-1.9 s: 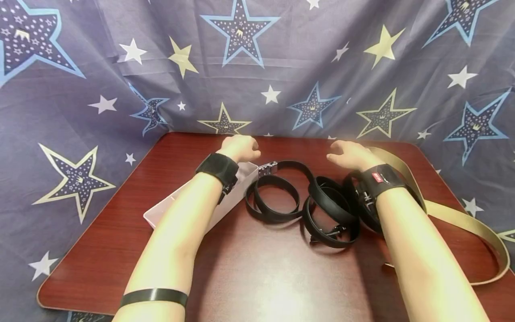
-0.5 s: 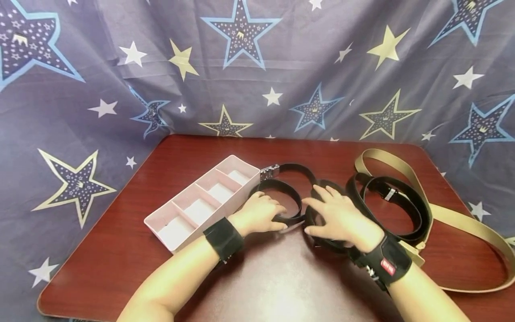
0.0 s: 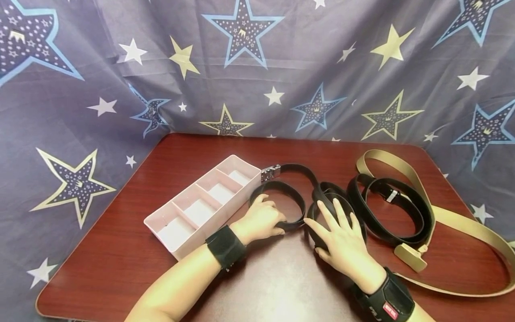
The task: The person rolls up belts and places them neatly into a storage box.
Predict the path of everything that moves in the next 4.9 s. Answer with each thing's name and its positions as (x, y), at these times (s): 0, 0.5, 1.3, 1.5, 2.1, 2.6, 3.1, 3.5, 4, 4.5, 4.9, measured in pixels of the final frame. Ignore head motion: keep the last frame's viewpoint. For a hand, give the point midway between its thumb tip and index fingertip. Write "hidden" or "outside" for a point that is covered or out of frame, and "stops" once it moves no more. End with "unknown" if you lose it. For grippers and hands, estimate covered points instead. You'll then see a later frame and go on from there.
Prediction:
black belt with shiny silver buckle: (282, 200) (283, 211) (286, 241) (287, 242) (281, 244) (281, 244) (280, 241) (281, 241) stops
black belt with dark metal buckle: (336, 219) (339, 219) (351, 215) stops
left hand: (273, 228) (263, 244) (261, 280) (264, 276) (250, 218) (249, 223) (246, 216) (251, 219) (256, 224) stops
right hand: (301, 234) (312, 237) (319, 227) (316, 230) (292, 236) (290, 244) (294, 242) (295, 235) (297, 230) (299, 230) (298, 235)

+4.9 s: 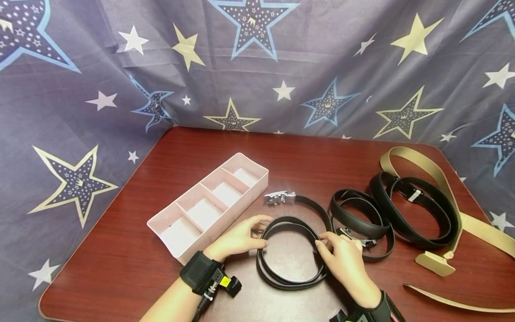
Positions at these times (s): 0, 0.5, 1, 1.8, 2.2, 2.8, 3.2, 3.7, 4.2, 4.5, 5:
left hand: (261, 231) (259, 227) (280, 229) (296, 241) (302, 238) (301, 242) (291, 246) (278, 266) (268, 267) (262, 265) (261, 265)
right hand: (307, 240) (307, 237) (306, 239) (295, 284) (294, 284) (297, 282) (298, 283) (295, 278) (289, 264) stops

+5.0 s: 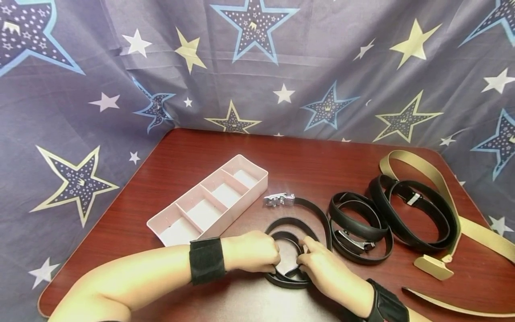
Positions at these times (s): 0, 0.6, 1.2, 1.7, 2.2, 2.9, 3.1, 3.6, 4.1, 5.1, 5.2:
black belt with shiny silver buckle: (293, 248) (293, 246) (293, 246) (294, 246) (295, 246) (292, 253) (292, 255) (291, 262) (288, 263) (289, 254) (290, 255)
left hand: (260, 266) (267, 268) (269, 269) (267, 235) (271, 200) (253, 228) (249, 240) (245, 266) (251, 284) (264, 284) (256, 278)
right hand: (288, 264) (286, 267) (280, 275) (281, 274) (283, 275) (282, 274) stops

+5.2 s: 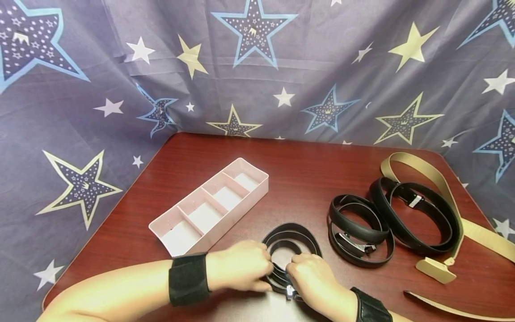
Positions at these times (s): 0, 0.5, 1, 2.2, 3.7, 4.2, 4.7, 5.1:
black belt with shiny silver buckle: (291, 257) (287, 260) (282, 256) (281, 265) (283, 260) stops
left hand: (256, 280) (254, 285) (270, 289) (280, 245) (291, 230) (280, 225) (254, 234) (241, 247)

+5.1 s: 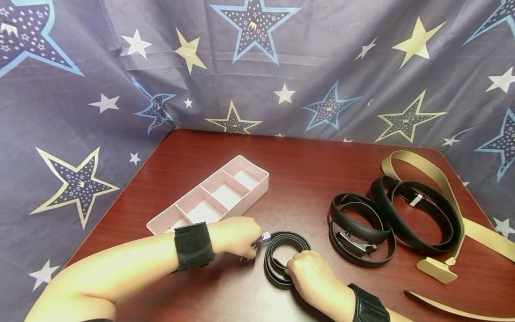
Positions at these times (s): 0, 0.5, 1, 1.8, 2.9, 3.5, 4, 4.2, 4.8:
left hand: (241, 247) (250, 249) (253, 240) (253, 242) (250, 255) (251, 256) (259, 277) (264, 281) (268, 282)

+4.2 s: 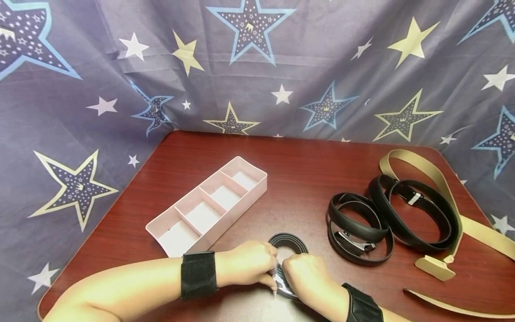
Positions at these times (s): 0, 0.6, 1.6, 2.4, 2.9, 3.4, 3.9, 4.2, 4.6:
left hand: (262, 281) (267, 282) (266, 282) (266, 279) (267, 279) (266, 276) (282, 247) (312, 257) (311, 267)
right hand: (281, 270) (277, 271) (279, 276) (278, 275) (277, 274) (275, 279) stops

